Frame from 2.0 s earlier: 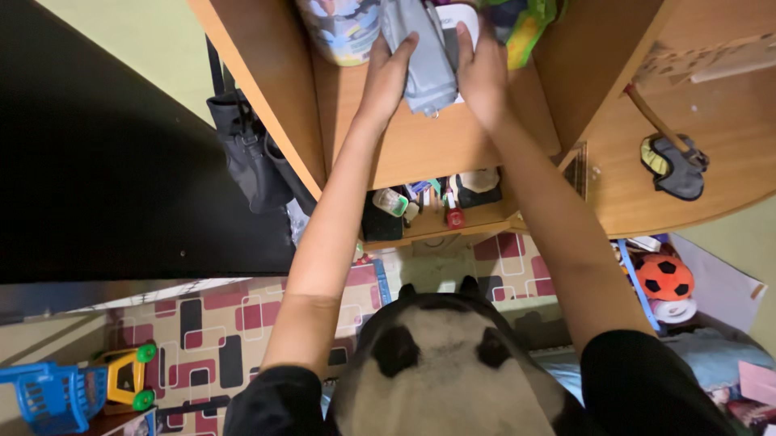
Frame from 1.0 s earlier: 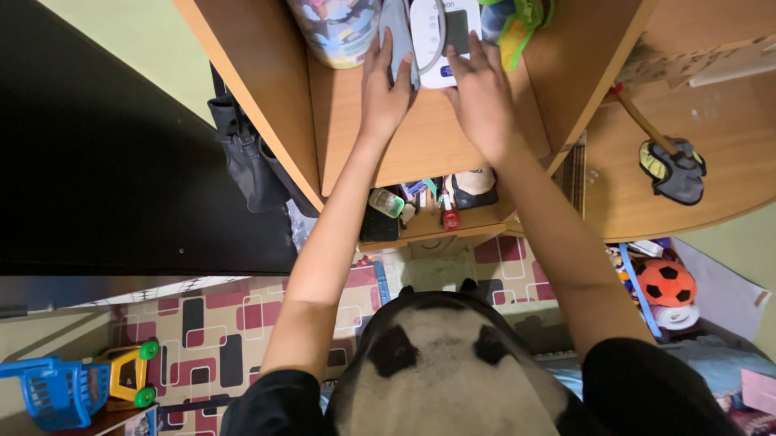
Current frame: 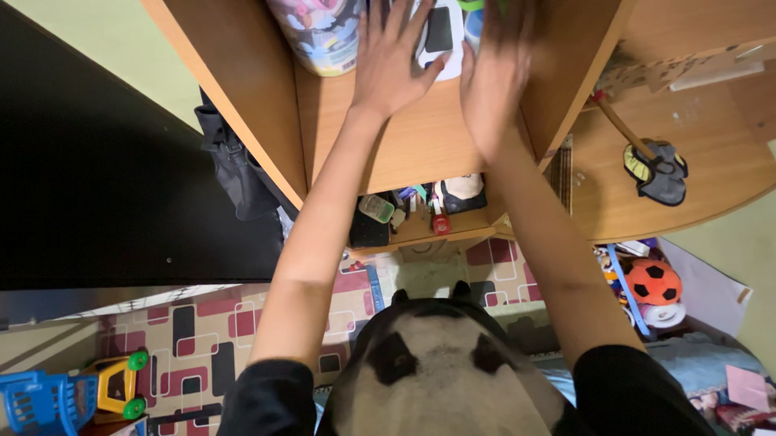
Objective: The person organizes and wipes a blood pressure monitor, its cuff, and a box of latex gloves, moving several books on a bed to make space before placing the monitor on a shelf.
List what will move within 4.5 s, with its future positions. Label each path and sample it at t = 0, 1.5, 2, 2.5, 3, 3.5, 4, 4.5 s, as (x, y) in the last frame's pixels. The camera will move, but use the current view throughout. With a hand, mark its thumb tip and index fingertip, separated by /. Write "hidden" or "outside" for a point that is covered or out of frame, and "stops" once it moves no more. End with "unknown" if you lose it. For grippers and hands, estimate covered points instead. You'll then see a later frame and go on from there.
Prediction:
white blood pressure monitor with dark screen: (439, 34) (433, 54) (433, 54) hidden hidden hidden hidden hidden
left hand: (442, 59)/outside (483, 156)/(482, 163) (617, 279)/(612, 279) (609, 374)/(607, 371) outside/(567, 430) outside outside outside
right hand: (466, 43)/outside (493, 138)/(495, 125) (606, 278)/(616, 262) (618, 404)/(629, 400) outside outside outside outside

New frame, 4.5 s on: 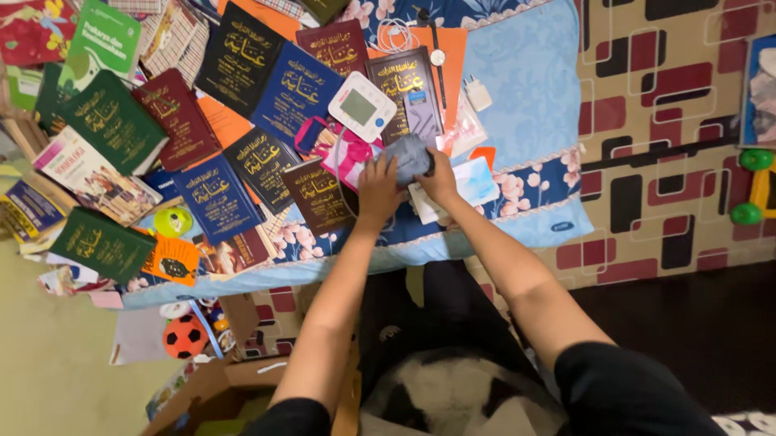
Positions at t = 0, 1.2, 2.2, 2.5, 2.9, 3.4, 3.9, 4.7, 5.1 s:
folded blue-gray arm cuff with tube: (406, 159) (393, 180) (416, 213) (436, 229) (442, 220) (441, 198) (427, 208) (425, 220) (413, 176)
left hand: (405, 193)/(394, 156) (353, 179)/(352, 166) (357, 187)/(358, 173) (395, 240)/(408, 222) (440, 282)/(459, 266) (437, 274)/(447, 254) (391, 270)/(420, 236) (399, 242)/(402, 231) (354, 177)/(352, 176)
right hand: (412, 173)/(427, 141) (428, 202)/(438, 187) (472, 254)/(467, 244) (462, 211)/(460, 206) (463, 175)/(457, 173) (477, 145)/(452, 145) (449, 196)/(442, 179) (442, 216)/(438, 201) (424, 165)/(419, 155)

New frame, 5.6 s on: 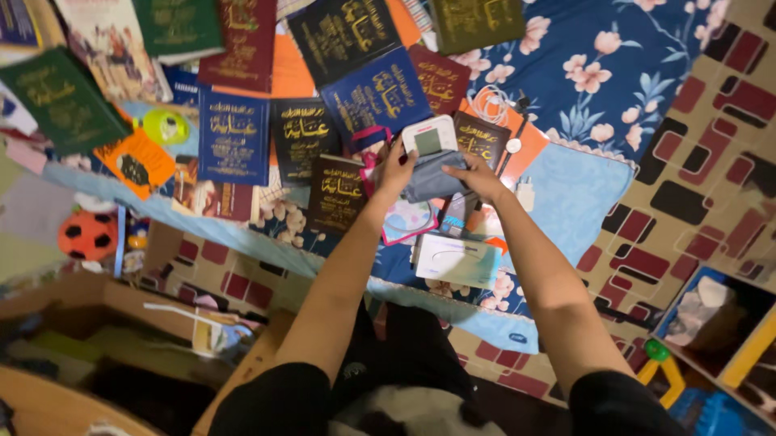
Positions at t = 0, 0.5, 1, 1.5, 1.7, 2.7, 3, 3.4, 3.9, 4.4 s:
white blood pressure monitor with round blue button: (430, 140) (333, 238) (116, 383) outside outside outside (37, 434) outside outside outside
folded blue-gray arm cuff with tube: (434, 177) (356, 280) (173, 403) outside outside (26, 418) (15, 427) stops
left hand: (417, 148)/(398, 129) (321, 247)/(307, 232) (128, 386)/(113, 376) outside outside outside (62, 433)/outside outside (44, 425)/outside (49, 419)/outside
right hand: (444, 170)/(440, 160) (375, 267)/(367, 248) (198, 368)/(179, 354) outside outside (32, 403)/(29, 396) (25, 408)/(5, 404) outside outside (20, 431)/outside

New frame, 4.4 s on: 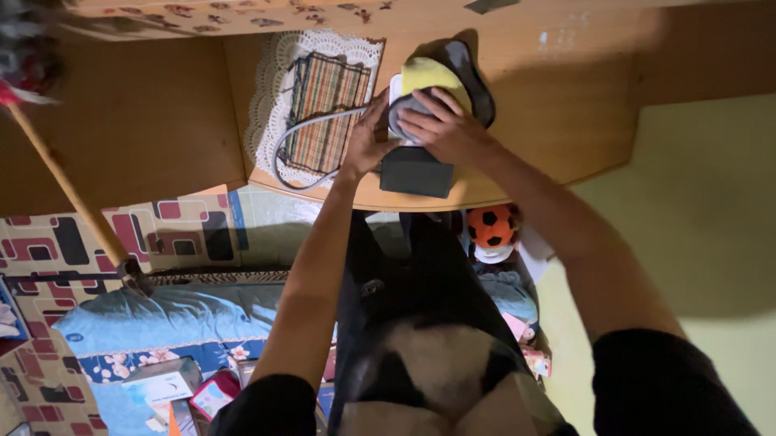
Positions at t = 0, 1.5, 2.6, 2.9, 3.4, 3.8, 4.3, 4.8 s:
gray and yellow cleaning cloth: (441, 94) (454, 100) (461, 90) (458, 100) (459, 99) (460, 100) (453, 100) (468, 99)
left hand: (403, 144)/(391, 91) (405, 141)/(388, 90) (406, 139)/(387, 89) (416, 135)/(378, 81) (412, 136)/(381, 81) stops
right hand: (420, 139)/(401, 121) (431, 116)/(417, 102) (440, 100)/(428, 84) (437, 104)/(426, 85) (439, 106)/(428, 86) (444, 106)/(430, 91) (431, 124)/(409, 112) (448, 112)/(436, 93)

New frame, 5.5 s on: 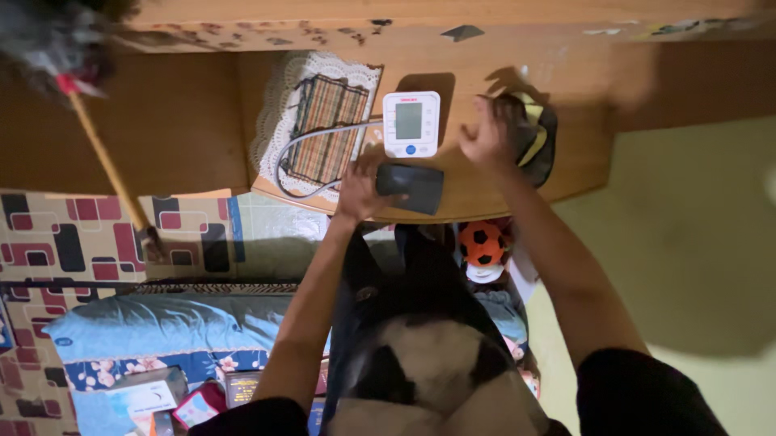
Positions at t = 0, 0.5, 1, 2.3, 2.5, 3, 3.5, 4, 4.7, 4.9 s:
white blood pressure monitor with round blue button: (411, 124) (405, 126) (409, 159) outside outside outside outside hidden hidden hidden
folded blue-gray arm cuff with tube: (410, 188) (405, 183) (370, 225) outside outside outside outside outside outside outside
left hand: (404, 198)/(380, 151) (394, 190)/(372, 166) (351, 232)/(344, 208) outside outside outside outside outside outside outside
right hand: (463, 127)/(475, 101) (409, 126)/(423, 97) (427, 157)/(448, 121) outside outside outside outside outside outside outside

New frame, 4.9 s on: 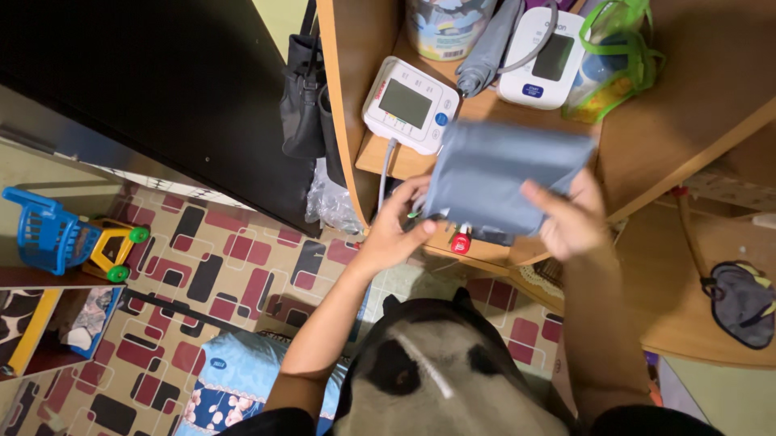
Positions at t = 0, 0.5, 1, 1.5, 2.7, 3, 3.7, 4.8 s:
folded blue-gray arm cuff with tube: (507, 178) (507, 51) (457, 119) (469, 33) (433, 43) (434, 39) stops
left hand: (440, 223)/(437, 178) (459, 204)/(446, 172) (410, 92)/(431, 81) (399, 3)/(427, 17) (428, 173)/(429, 92) (434, 156)/(422, 84) (445, 137)/(427, 92) (530, 250)/(513, 258)
right hand: (527, 189)/(531, 148) (561, 43)/(556, 9) (498, 117)/(486, 96) (500, 37)/(505, 6) (445, 62)/(464, 14) (452, 78)/(465, 6) (465, 90)/(508, 16) (504, 212)/(507, 187)

